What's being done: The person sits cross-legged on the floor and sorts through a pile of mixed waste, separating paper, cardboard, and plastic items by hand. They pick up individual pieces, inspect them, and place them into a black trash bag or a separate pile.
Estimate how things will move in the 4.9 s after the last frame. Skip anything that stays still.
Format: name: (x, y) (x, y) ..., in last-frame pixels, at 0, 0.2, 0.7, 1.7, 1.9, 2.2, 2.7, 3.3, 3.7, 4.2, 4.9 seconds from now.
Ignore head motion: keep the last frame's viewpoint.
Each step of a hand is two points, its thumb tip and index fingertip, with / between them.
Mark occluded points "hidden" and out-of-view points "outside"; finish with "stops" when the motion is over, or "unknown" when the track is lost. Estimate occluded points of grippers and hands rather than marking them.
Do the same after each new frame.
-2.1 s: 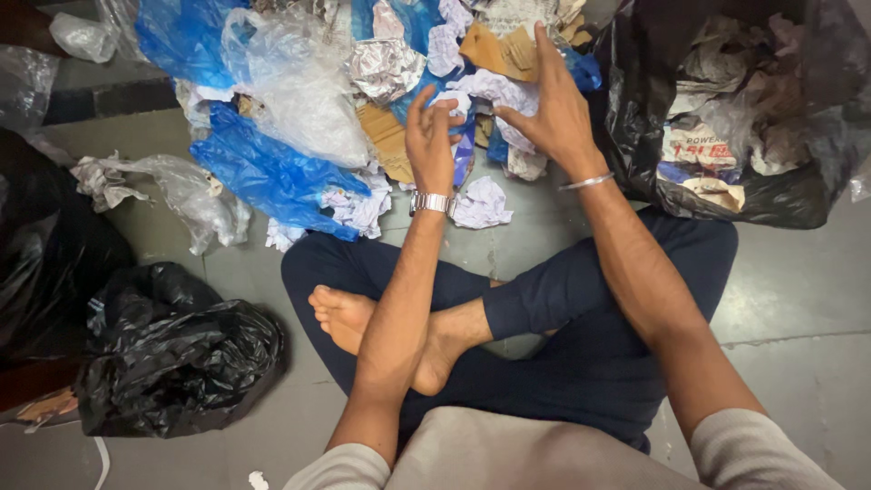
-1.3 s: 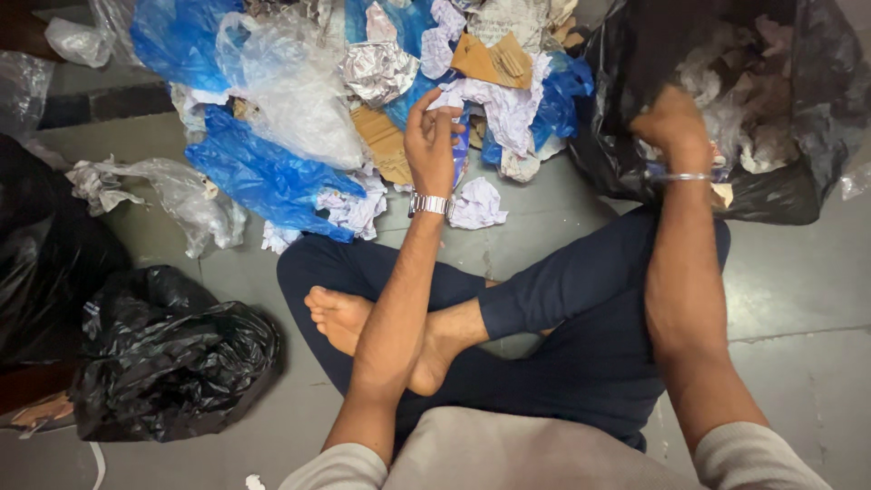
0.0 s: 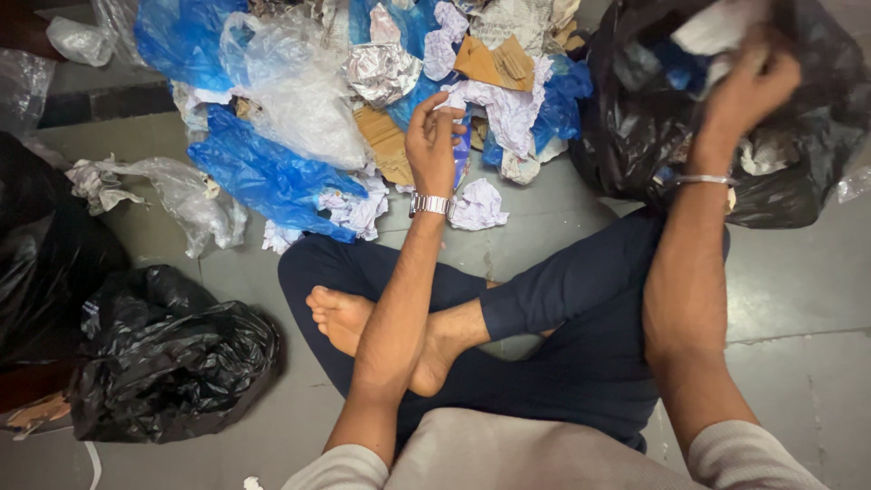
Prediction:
blue plastic bag: (678, 65) (701, 60) (574, 95) (394, 52) (414, 59) (467, 63) (480, 75) (482, 66) (485, 73) (502, 80) (502, 80)
small crumpled newspaper with colourful print: (721, 27) (785, 30) (533, 68) (596, 36) (531, 42) (535, 54) (459, 63) (466, 77) (466, 81) (467, 88) (467, 88)
left hand: (446, 113)/(448, 97) (452, 109)/(453, 95) (507, 143)/(499, 99) (388, 107)/(361, 69) (406, 116)/(392, 75) (441, 130)/(459, 84) (437, 123)/(437, 91) (477, 116)/(475, 80) (481, 124)/(469, 84) (491, 107)/(431, 59) (473, 100)/(434, 69)
right hand: (759, 33)/(762, 31) (805, 50)/(786, 52) (502, 139)/(510, 123) (599, 86)/(607, 73) (565, 92)/(570, 81) (560, 102)/(569, 88) (489, 122)/(479, 95) (471, 150)/(474, 112) (565, 84)/(567, 78) (634, 111)/(654, 96) (661, 52)/(709, 37)

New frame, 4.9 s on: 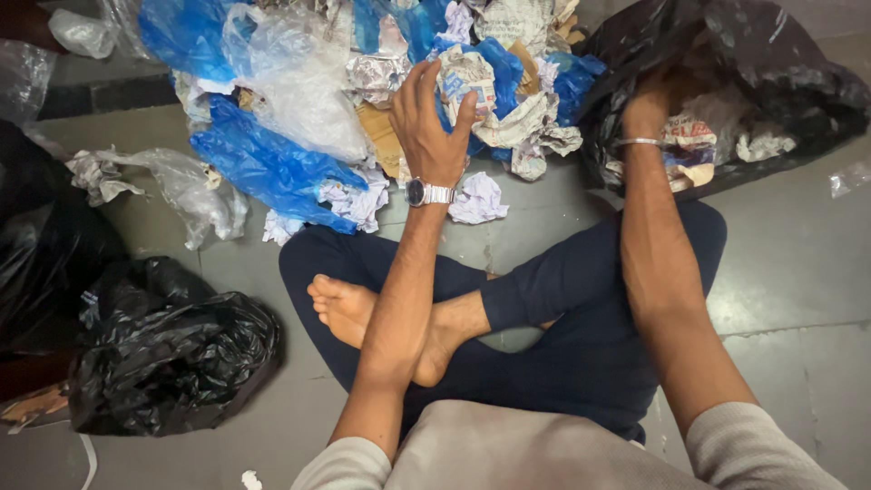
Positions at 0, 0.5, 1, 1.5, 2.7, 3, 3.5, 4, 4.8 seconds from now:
torn ribbed cardboard piece: hidden hidden (728, 50) (715, 54) (398, 55) (397, 60) (437, 76) (477, 49) (444, 48)
torn cardboard piece with black lettering: hidden hidden (755, 73) (740, 123) (496, 99) (491, 93) (518, 84) (494, 114) (494, 114)
left hand: (474, 95)/(435, 63) (468, 95)/(438, 67) (466, 92)/(440, 66) (460, 91)/(457, 68) (377, 88)/(372, 62) (367, 84)/(370, 60) (414, 85)/(413, 76) (362, 81)/(390, 72) (411, 82)/(432, 83)
right hand: (660, 49)/(708, 35) (688, 34)/(712, 27) (791, 42)/(808, 21) (845, 51)/(824, 27) (517, 112)/(529, 72) (512, 105)/(543, 51) (521, 104)/(500, 99) (500, 89)/(498, 70) (696, 81)/(699, 69)

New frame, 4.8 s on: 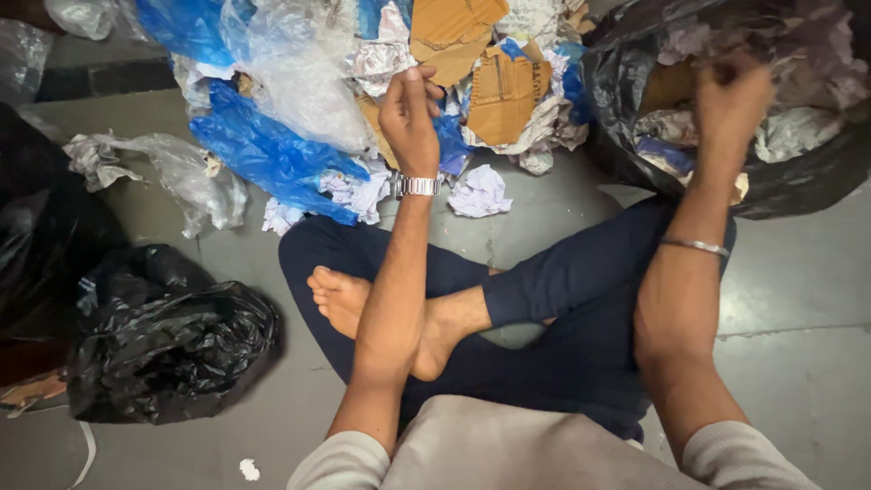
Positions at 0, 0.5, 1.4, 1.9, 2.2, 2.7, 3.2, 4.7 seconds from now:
square folded cardboard piece: (667, 87) (658, 87) (670, 88) (776, 58) (755, 58) (522, 92) (318, 45) (315, 53)
large crumpled newspaper with red and purple advert: (674, 147) (674, 147) (674, 147) (674, 147) (674, 147) (674, 147) (674, 147) (673, 110)
left hand: (411, 73)/(432, 73) (423, 79)/(441, 83) (422, 78)/(441, 84) (433, 78)/(449, 84) (455, 84)/(467, 86) (490, 118)/(498, 105) (375, 75)/(298, 68) (522, 117)/(529, 93)
right hand: (701, 73)/(704, 60) (630, 100)/(659, 61) (694, 83)/(714, 62) (801, 82)/(831, 68) (784, 95)/(799, 81) (535, 169)/(539, 171) (616, 114)/(621, 100) (641, 85)/(652, 75)

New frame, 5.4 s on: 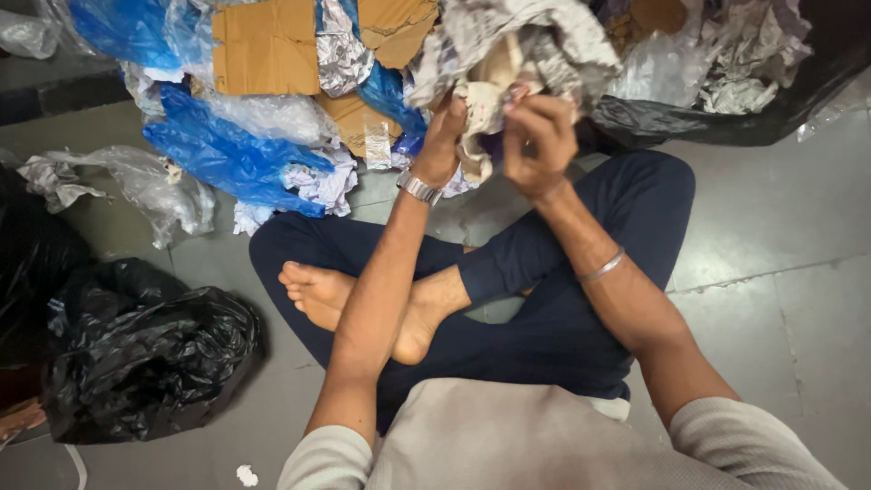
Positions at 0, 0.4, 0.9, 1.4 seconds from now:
large crumpled newspaper with red and purple advert: (506, 65) (463, 79) (451, 93) (476, 101)
left hand: (461, 103)/(490, 89) (439, 100)/(448, 75) (424, 85)/(417, 52) (394, 74)/(379, 43)
right hand: (515, 113)/(514, 106) (501, 121)/(554, 68) (503, 115)/(509, 98) (563, 83)/(556, 63)

